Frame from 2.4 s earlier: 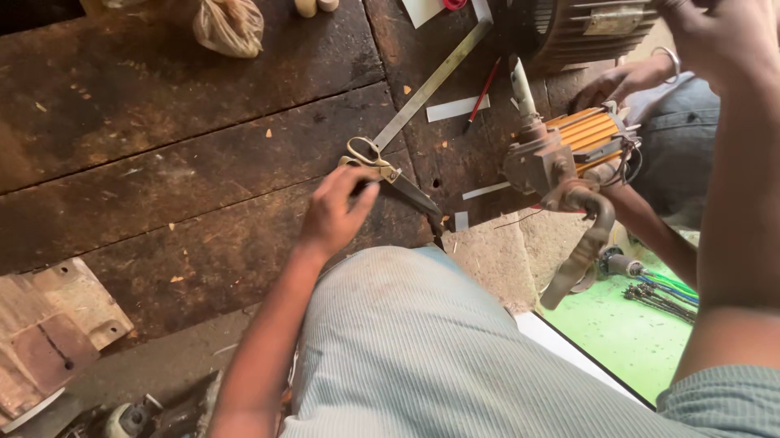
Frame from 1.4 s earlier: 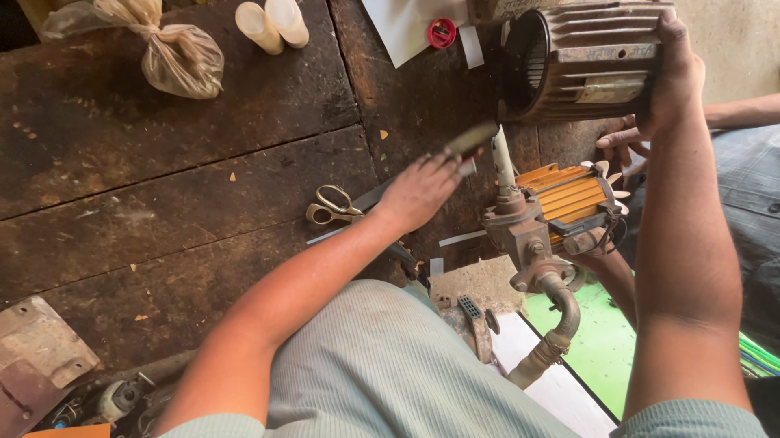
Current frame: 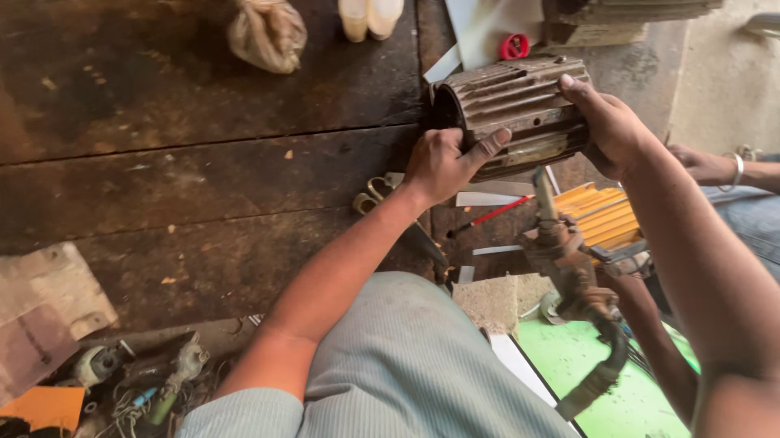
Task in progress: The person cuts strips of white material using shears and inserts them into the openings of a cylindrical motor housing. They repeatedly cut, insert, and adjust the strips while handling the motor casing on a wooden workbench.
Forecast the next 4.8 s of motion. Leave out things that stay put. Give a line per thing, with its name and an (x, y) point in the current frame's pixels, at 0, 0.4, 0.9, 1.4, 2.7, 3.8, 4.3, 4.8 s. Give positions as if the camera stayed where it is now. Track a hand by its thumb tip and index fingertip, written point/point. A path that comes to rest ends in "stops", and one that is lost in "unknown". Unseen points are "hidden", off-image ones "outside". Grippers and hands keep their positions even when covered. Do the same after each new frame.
small finned cylindrical motor housing: (512, 118) (381, 107) (223, 141) (222, 142) (174, 196) stops
large brass-handled shears: (402, 219) (402, 219) (402, 219) (402, 219) (402, 219) (384, 171) (363, 262) (360, 283)
wide white insulation strip: (490, 198) (490, 198) (490, 198) (490, 198) (506, 182) (288, 281) (262, 296) (173, 370)
left hand: (500, 146)/(453, 168) (348, 131)/(348, 140) (160, 122)/(135, 91) (131, 102)/(135, 65) (265, 254)/(250, 244) (288, 251)/(286, 242) (288, 259)/(262, 204) (290, 253)/(291, 232)
right hand: (573, 79)/(548, 97) (419, 69)/(424, 88) (257, 175)/(258, 146) (293, 284)/(296, 254) (457, 150)/(469, 145) (389, 178)/(392, 162) (366, 271)/(366, 246) (362, 292)/(368, 295)

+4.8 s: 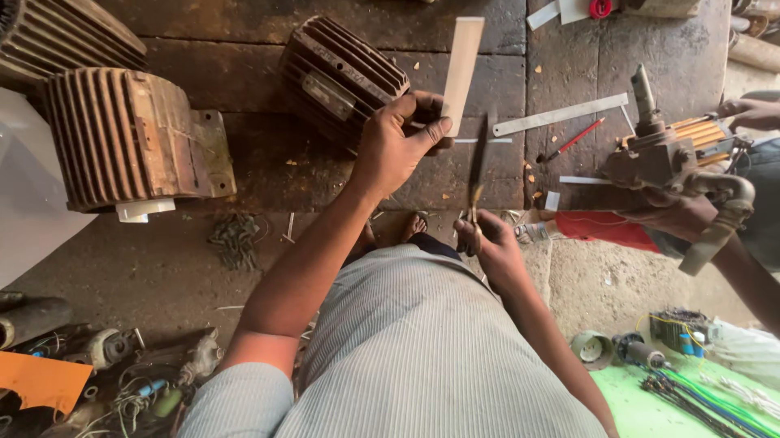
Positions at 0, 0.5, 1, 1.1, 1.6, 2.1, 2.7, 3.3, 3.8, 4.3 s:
large brass-handled shears: (475, 192) (474, 195) (470, 202) (470, 202) (471, 204) (489, 195) (506, 193) (504, 168) (485, 169) (466, 153)
wide white insulation strip: (461, 73) (496, 69) (494, 89) (494, 89) (502, 95) (535, 130) (551, 153) (548, 138) (486, 166) (440, 187)
left hand: (448, 121)/(447, 110) (476, 126)/(470, 76) (480, 129)/(473, 75) (478, 131)/(472, 78) (483, 135)/(479, 79) (493, 178)/(498, 129) (504, 195)/(508, 148) (527, 97)/(520, 82) (464, 135)/(458, 115) (406, 192)/(406, 183)
right hand: (459, 224)/(460, 232) (466, 256)/(456, 231) (453, 251)/(451, 235) (453, 250)/(452, 236) (446, 244)/(451, 243) (458, 239)/(459, 236) (480, 225)/(474, 224) (480, 211)/(473, 214) (473, 200)/(480, 205) (460, 194)/(461, 168)

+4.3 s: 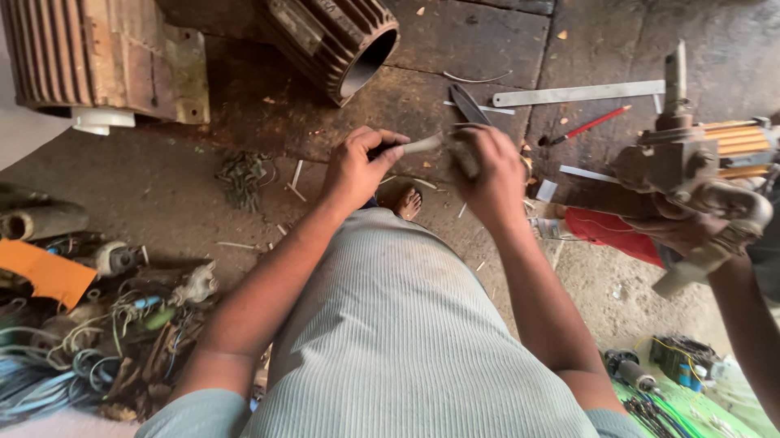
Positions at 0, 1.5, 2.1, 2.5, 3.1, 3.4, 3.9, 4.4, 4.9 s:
large brass-handled shears: (473, 119) (493, 157) (493, 157) (493, 157) (493, 157) (493, 157) (494, 171) (464, 198) (469, 184)
wide white insulation strip: (420, 145) hidden hidden hidden (365, 110) (371, 145) (429, 129) (436, 140) (432, 133)
left hand: (398, 150)/(401, 141) (309, 158)/(308, 147) (305, 159)/(305, 150) (307, 155)/(307, 148) (310, 153)/(309, 144) (374, 151)/(371, 144) (430, 129)/(432, 132) (448, 145)/(442, 143) (436, 135)/(434, 136)
right hand: (458, 164)/(463, 134) (350, 90)/(360, 74) (339, 86)/(352, 67) (334, 90)/(350, 59) (358, 122)/(370, 97) (373, 183)/(392, 157) (480, 195)/(485, 200) (454, 242)/(463, 226) (458, 219)/(477, 225)

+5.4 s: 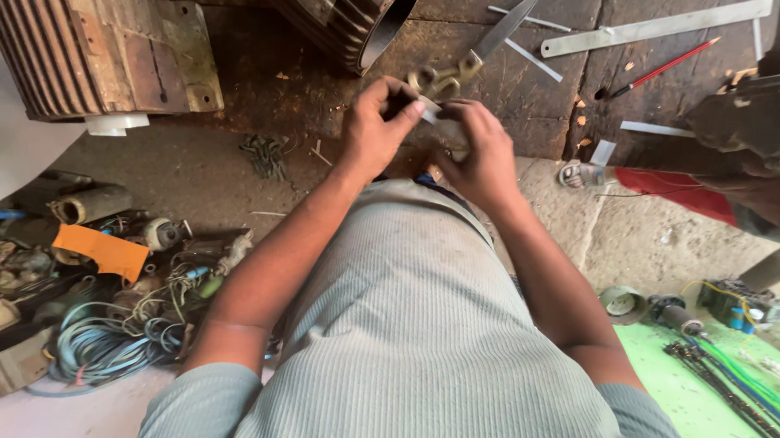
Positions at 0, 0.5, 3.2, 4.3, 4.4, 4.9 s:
wide white insulation strip: (436, 116) (381, 52) hidden (463, 140) (448, 175) (446, 179)
left hand: (420, 105)/(414, 102) (340, 118)/(338, 114) (325, 110)/(326, 106) (460, 143)/(461, 127) (463, 147)/(464, 131) (471, 155)/(473, 142)
right hand: (435, 146)/(445, 114) (368, 48)/(383, 19) (359, 55)/(372, 43) (479, 151)/(480, 138) (479, 157)/(478, 144) (476, 151)/(486, 144)

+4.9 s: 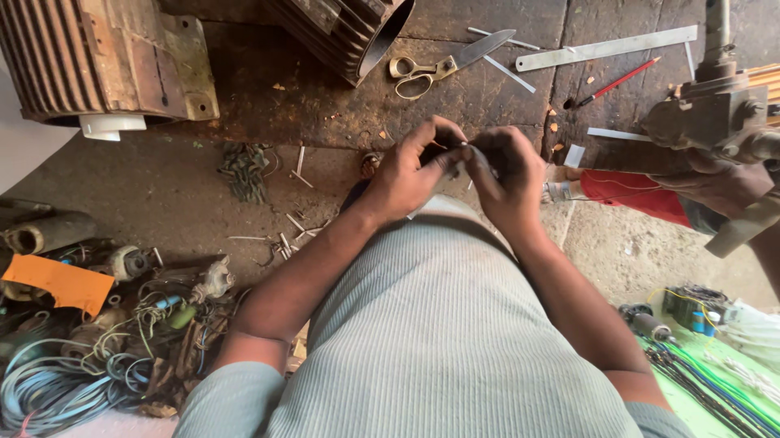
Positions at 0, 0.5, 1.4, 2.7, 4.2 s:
large brass-handled shears: (445, 67) (445, 67) (483, 60) (485, 106) (493, 90)
wide white insulation strip: (439, 180) (412, 187) (414, 126) (425, 90) (367, 69)
left hand: (462, 156)/(463, 144) (430, 148)/(424, 141) (408, 124)/(411, 115) (439, 136)/(458, 110) (343, 131)/(338, 124)
right hand: (466, 154)/(475, 146) (438, 158)/(444, 147) (460, 72)/(467, 56) (475, 105)/(477, 90) (353, 61)/(373, 31)

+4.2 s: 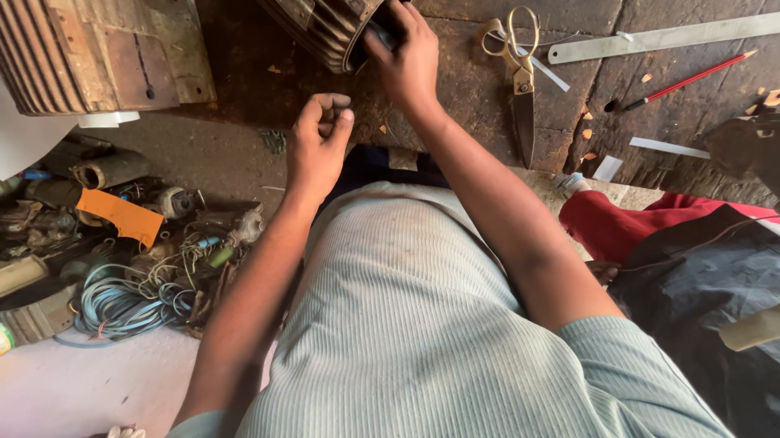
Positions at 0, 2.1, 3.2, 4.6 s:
small finned cylindrical motor housing: (329, 24) (337, 26) (418, 29) (395, 21)
wide white insulation strip: (383, 36) hidden (339, 57) (321, 42)
left hand: (350, 112)/(345, 103) (327, 45)/outside (349, 69)/(348, 57) (320, 64)/(329, 40)
right hand: (367, 27)/outside (416, 55)/(422, 23) (567, 56)/(544, 45) (552, 37)/(532, 45)

